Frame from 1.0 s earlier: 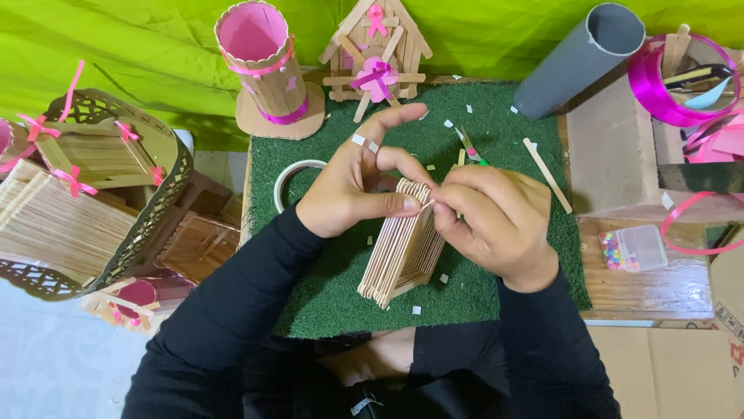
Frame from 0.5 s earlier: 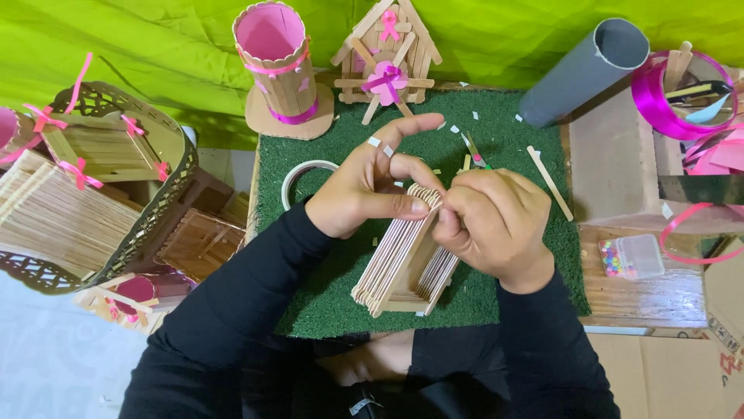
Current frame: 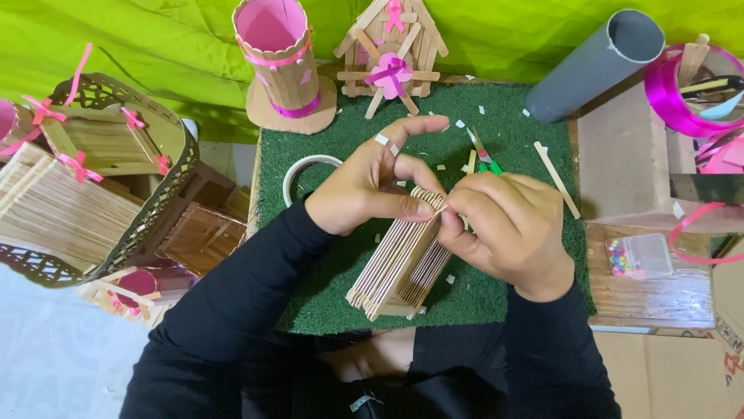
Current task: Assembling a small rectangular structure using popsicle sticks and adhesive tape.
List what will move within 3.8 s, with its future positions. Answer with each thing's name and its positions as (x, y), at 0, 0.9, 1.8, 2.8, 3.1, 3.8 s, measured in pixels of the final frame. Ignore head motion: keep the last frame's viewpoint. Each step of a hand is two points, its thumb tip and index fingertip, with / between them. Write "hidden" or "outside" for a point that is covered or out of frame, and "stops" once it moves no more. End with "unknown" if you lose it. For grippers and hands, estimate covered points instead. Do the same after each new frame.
rectangular popsicle stick box: (402, 255) (405, 257) (415, 219) (421, 197) (415, 190) (413, 186)
single popsicle stick with tape: (557, 179) (557, 179) (557, 179) (542, 171) (539, 170) (483, 96)
left hand: (431, 214)/(446, 125) (430, 218)/(449, 124) (419, 175)/(414, 85) (402, 152)/(390, 58) (383, 134)/(379, 54) (383, 127)/(381, 60)
right hand: (446, 203)/(457, 207) (453, 215)/(455, 206) (442, 169)/(447, 168) (544, 145)/(533, 142) (561, 186)/(547, 168) (481, 104)/(478, 88)

